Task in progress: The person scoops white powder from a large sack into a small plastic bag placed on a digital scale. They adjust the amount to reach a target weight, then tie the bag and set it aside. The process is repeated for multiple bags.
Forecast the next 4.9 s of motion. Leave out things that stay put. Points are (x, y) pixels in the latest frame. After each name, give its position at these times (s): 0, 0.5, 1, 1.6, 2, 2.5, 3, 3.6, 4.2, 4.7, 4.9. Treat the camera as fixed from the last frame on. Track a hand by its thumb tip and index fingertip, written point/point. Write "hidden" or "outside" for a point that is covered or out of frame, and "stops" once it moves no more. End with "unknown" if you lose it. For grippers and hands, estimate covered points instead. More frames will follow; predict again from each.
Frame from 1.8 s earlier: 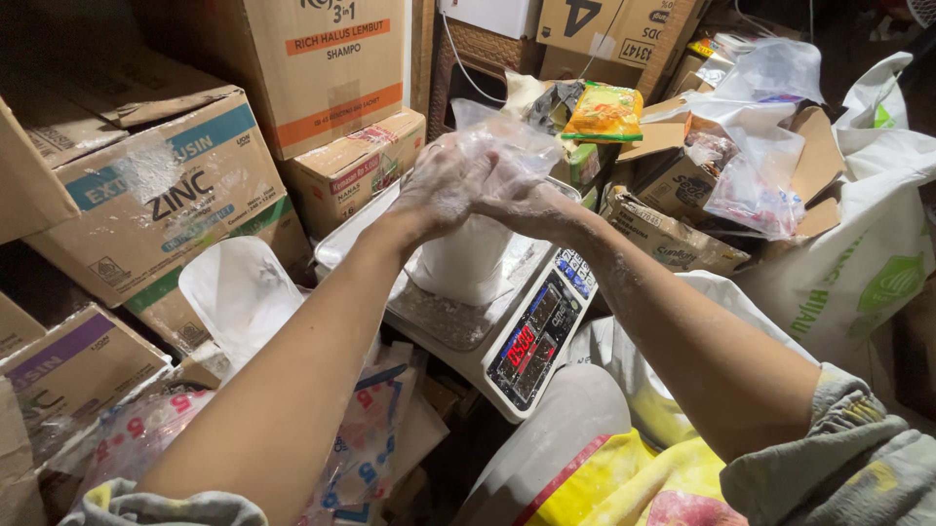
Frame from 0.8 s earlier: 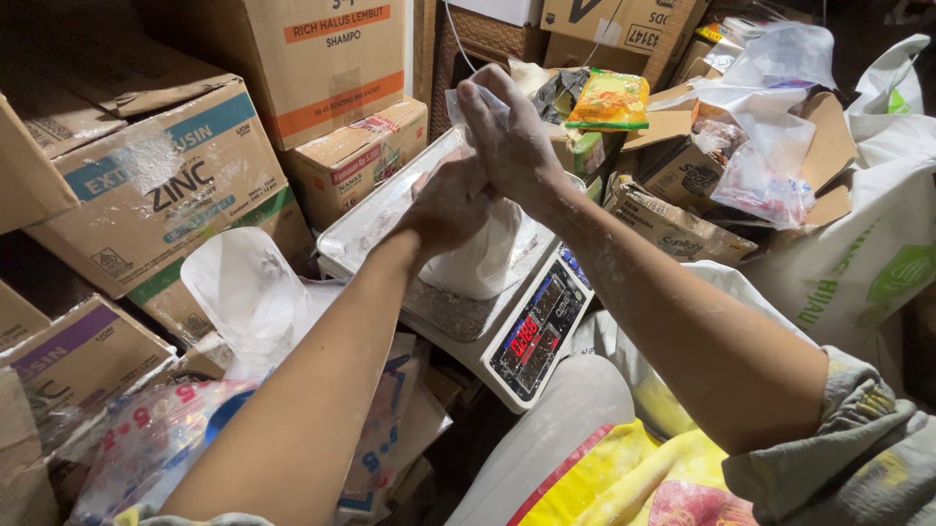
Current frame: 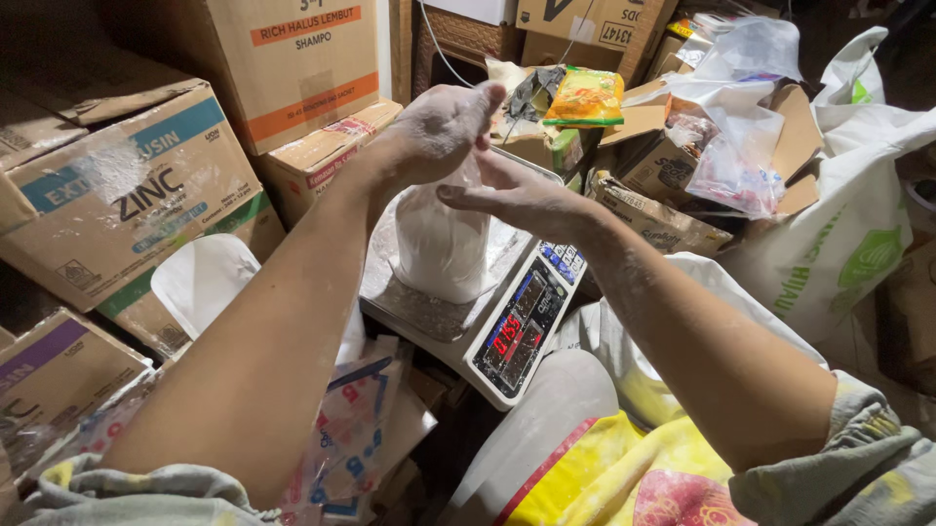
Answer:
plastic bag filled with white powder: (442, 238) (450, 234) (459, 241) (507, 324) (523, 366) (552, 391) (559, 340) (566, 293) (676, 152) (502, 221) (497, 236)
left hand: (501, 86)/(475, 143) (465, 174)/(423, 157) (447, 173)/(470, 169) (550, 209)/(560, 214) (573, 261)/(567, 287) (609, 360)/(609, 349) (610, 432)/(606, 419) (620, 196)/(625, 208) (572, 80)/(579, 73) (516, 129)/(517, 117) (502, 149)/(508, 141)
right hand: (452, 196)/(440, 143) (459, 132)/(433, 132) (444, 138)/(463, 174) (494, 224)/(464, 125) (545, 299)/(594, 229) (668, 332)/(639, 351) (866, 463)/(852, 470) (598, 182)/(571, 221) (565, 135)/(563, 143) (535, 130)/(538, 160) (529, 129)/(519, 156)

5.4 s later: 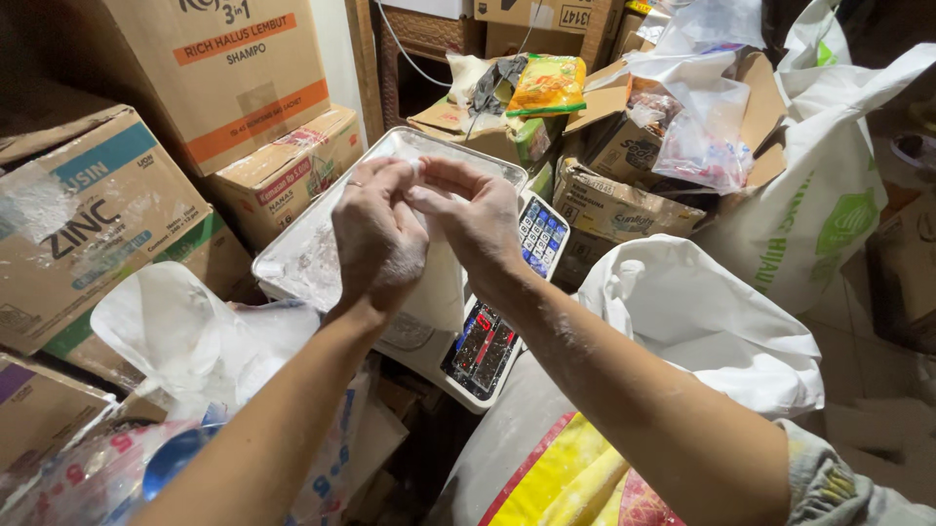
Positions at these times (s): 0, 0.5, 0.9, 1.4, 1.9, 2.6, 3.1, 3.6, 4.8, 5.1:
plastic bag filled with white powder: (436, 285) (418, 285) (423, 293) (427, 275) (419, 274) (416, 270) (419, 283) (428, 282) (410, 251) (415, 248)
left hand: (405, 188)/(414, 166) (387, 192)/(366, 173) (380, 186)/(351, 163) (389, 188)/(358, 163) (418, 195)/(402, 194) (411, 183)/(412, 198) (419, 194)/(419, 191) (414, 205)/(420, 190) (357, 234)/(383, 235) (360, 228)/(396, 226)
right hand: (414, 191)/(416, 161) (400, 191)/(429, 161) (401, 187)/(457, 167) (414, 199)/(434, 167) (427, 202)/(458, 149) (425, 206)/(422, 191) (419, 203)/(404, 182) (409, 183)/(425, 203) (419, 329)/(441, 227) (408, 316)/(448, 224)

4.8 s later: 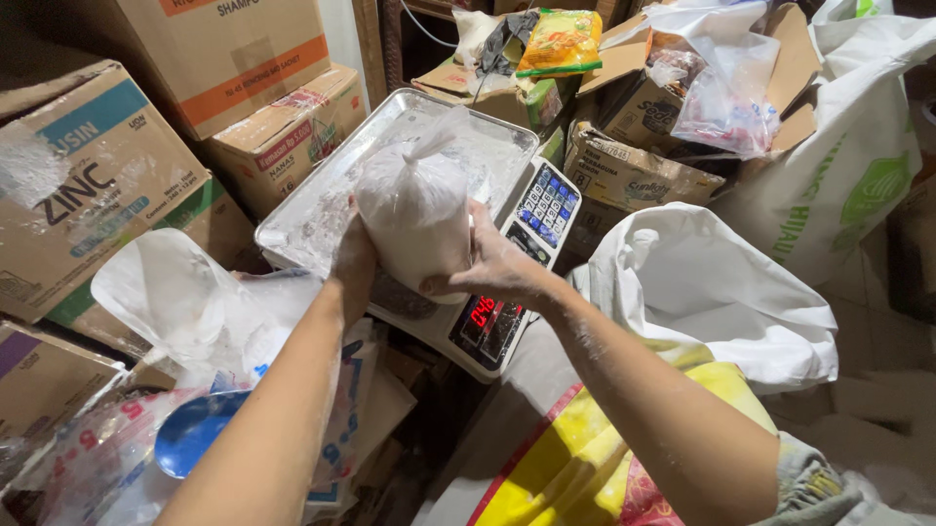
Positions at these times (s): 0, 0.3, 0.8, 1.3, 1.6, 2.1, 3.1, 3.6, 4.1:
plastic bag filled with white powder: (415, 216) (420, 214) (528, 200) (698, 267) (772, 345) outside outside stops
left hand: (361, 197)/(387, 200) (364, 191)/(401, 190) (502, 99)/(497, 139) (727, 171)/(689, 197) (835, 262)/(779, 268) outside/(890, 450) outside outside outside
right hand: (425, 294)/(448, 190) (414, 281)/(456, 188) (528, 222)/(557, 168) (760, 279)/(751, 248) (858, 357)/(843, 331) outside outside outside outside

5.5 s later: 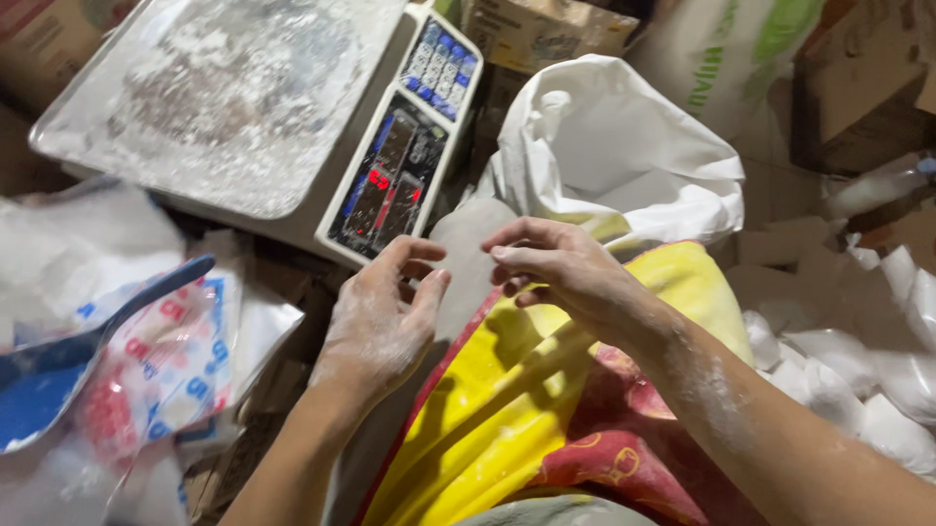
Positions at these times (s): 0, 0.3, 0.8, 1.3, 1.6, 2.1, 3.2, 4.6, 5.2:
blue plastic scoop: (51, 377) (51, 377) (51, 377) (51, 377) (51, 377) (51, 377) (111, 364) (127, 207) (127, 207)
pack of clear plastic bags with red and blue print: (66, 468) (66, 468) (66, 468) (66, 468) (66, 468) (21, 523) outside (19, 439) outside
left hand: (444, 275)/(436, 257) (347, 344)/(337, 323) (161, 440)/(127, 421) outside outside outside outside (68, 354)/(27, 354) (27, 344)/(24, 350)
right hand: (501, 253)/(491, 253) (380, 288)/(376, 287) (166, 440)/(175, 425) outside outside (108, 474)/(115, 442) (158, 336)/(150, 316) (194, 301)/(217, 274) (185, 267)/(142, 278)

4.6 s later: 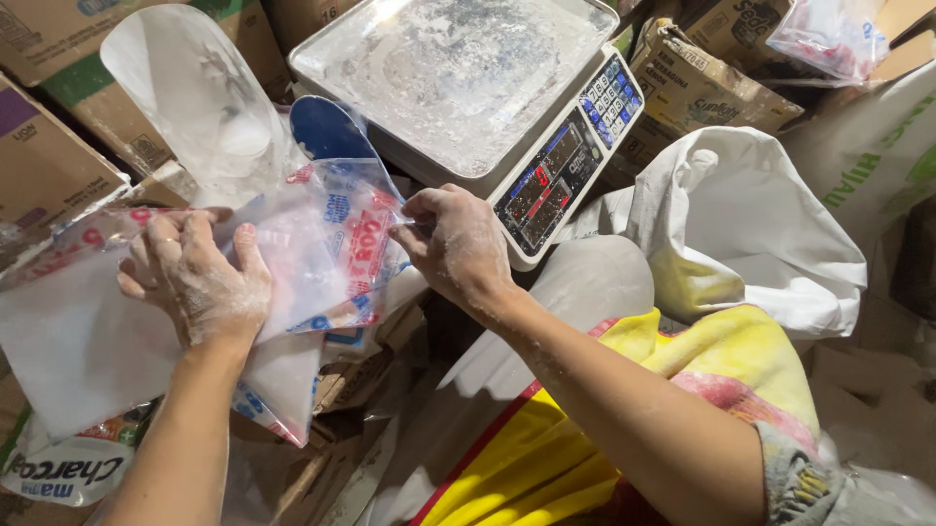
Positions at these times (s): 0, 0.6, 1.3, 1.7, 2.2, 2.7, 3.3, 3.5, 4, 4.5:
pack of clear plastic bags with red and blue print: (197, 292) (183, 288) (184, 291) (181, 299) (183, 298) (218, 286) (246, 278) (255, 276) (356, 271) (356, 271)
empty clear plastic bag: hidden hidden hidden hidden hidden (372, 226) (499, 202) (568, 200) (765, 214) outside
left hand: (253, 238)/(226, 226) (237, 217)/(232, 221) (239, 211)/(233, 209) (242, 213)/(237, 210) (240, 212)/(235, 207) (249, 211)/(245, 208) (263, 222)/(261, 216) (266, 222)/(261, 213) (604, 177)/(591, 156) (723, 289)/(696, 235)
right hand: (390, 228)/(408, 214) (402, 197)/(365, 194) (328, 246)/(324, 215) (323, 249)/(349, 243) (345, 233)/(346, 234) (412, 224)/(408, 231) (587, 190)/(586, 190) (703, 187)/(700, 178) (898, 211)/(862, 191) outside

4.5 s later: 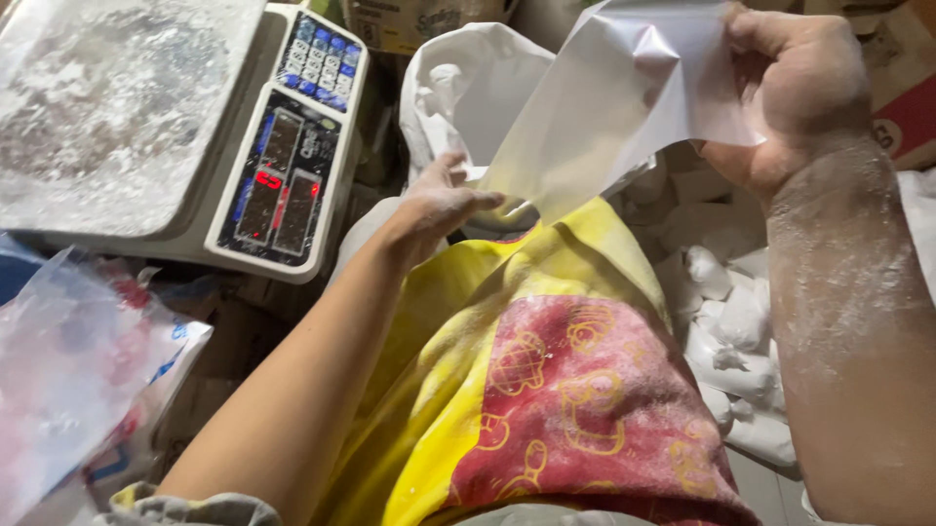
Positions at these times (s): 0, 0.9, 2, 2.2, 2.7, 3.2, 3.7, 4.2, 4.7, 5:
empty clear plastic bag: (622, 102) (543, 154) (266, 222) (246, 224) (245, 225) (266, 219) (338, 244) (354, 214) (365, 224) (377, 207)
empty clear plastic bag: hidden hidden (103, 329) (19, 370) outside outside outside outside hidden hidden
left hand: (500, 196)/(465, 154) (553, 148)/(521, 189) outside outside outside (1, 255)/outside (309, 171)/(329, 185) (329, 159)/(335, 163) (336, 162)/(333, 176) (332, 195)/(319, 197)
right hand: (740, 12)/(683, 4) (524, 185)/(531, 166) (221, 152)/(214, 153) (213, 162)/(204, 160) (217, 164)/(214, 163) (263, 168)/(280, 170) (324, 205)/(347, 205) (348, 205)/(358, 181) (387, 172)/(379, 182) (423, 171)/(388, 176)

